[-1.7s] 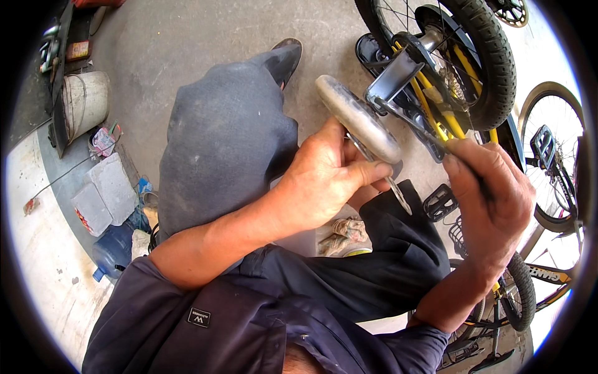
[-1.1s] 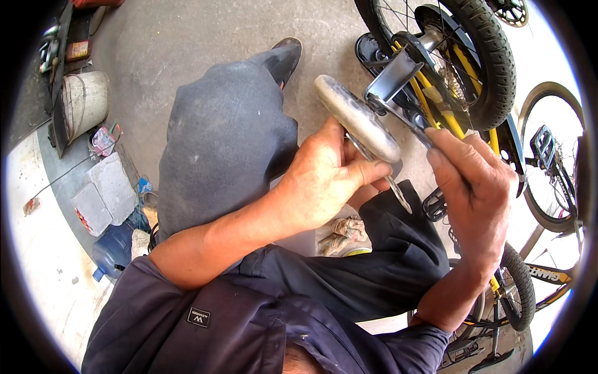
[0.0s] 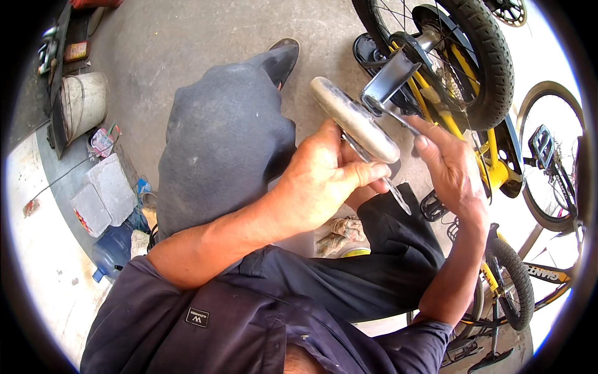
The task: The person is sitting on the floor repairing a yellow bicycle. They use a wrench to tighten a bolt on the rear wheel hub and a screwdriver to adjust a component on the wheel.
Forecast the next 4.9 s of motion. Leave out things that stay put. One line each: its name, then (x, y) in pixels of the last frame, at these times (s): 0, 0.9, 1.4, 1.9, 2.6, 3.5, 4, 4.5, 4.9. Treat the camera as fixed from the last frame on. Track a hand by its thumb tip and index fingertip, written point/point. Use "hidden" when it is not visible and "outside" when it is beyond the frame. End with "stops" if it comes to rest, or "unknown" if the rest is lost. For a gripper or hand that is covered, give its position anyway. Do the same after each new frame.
dark steel wrench: (409, 127) (444, 120) (430, 139) (423, 138) (422, 138) (417, 132) (401, 118) (425, 106) (431, 110)
right hand: (418, 138)/(413, 124) (453, 153)/(461, 148) (454, 172)/(462, 151) (446, 172)/(457, 151) (442, 161)/(449, 146) (433, 155)/(431, 132) (408, 128)/(406, 113) (434, 126)/(436, 122) (440, 138)/(445, 136)

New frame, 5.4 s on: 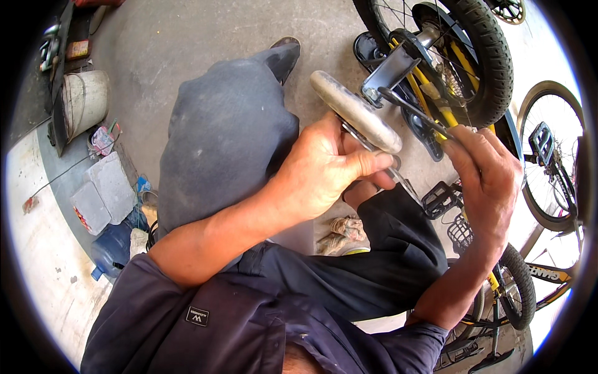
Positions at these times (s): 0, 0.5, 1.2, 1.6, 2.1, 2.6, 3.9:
dark steel wrench: (426, 120) (423, 128) (412, 125) (399, 108) (431, 107) (424, 127) (408, 121)
right hand: (449, 148)/(458, 135) (448, 154)/(455, 137) (429, 148)/(428, 127) (414, 117)/(412, 101) (449, 136)/(451, 122) (444, 156)/(449, 137) (421, 138)/(420, 120)

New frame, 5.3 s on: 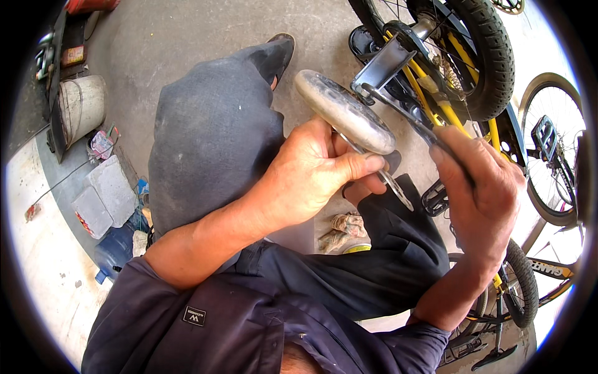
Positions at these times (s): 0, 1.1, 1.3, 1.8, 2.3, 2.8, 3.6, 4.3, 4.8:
dark steel wrench: (419, 126) (412, 123) (409, 121) (398, 106) (420, 107) (420, 127) (415, 124) (408, 118) (416, 99)
right hand: (442, 154)/(447, 134) (429, 149)/(431, 124) (428, 145)/(427, 121) (417, 117)/(411, 101) (443, 135)/(444, 118) (443, 152)/(446, 133) (439, 148)/(441, 126) (426, 137)/(428, 125) (426, 117)/(427, 117)

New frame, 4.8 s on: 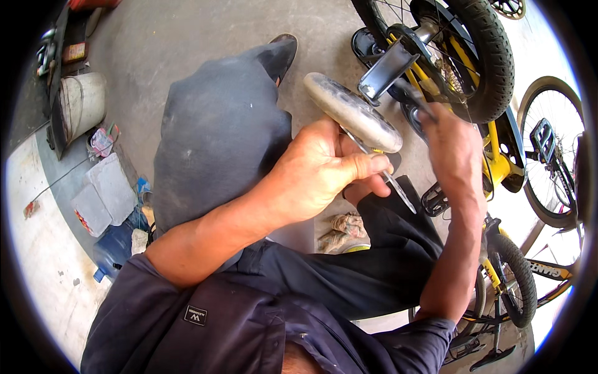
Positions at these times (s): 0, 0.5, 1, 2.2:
dark steel wrench: (418, 101) (417, 111) (419, 128) (414, 122)
right hand: (428, 118)/(428, 119) (440, 140)/(439, 123) (440, 152)/(441, 130) (442, 147)/(437, 123)

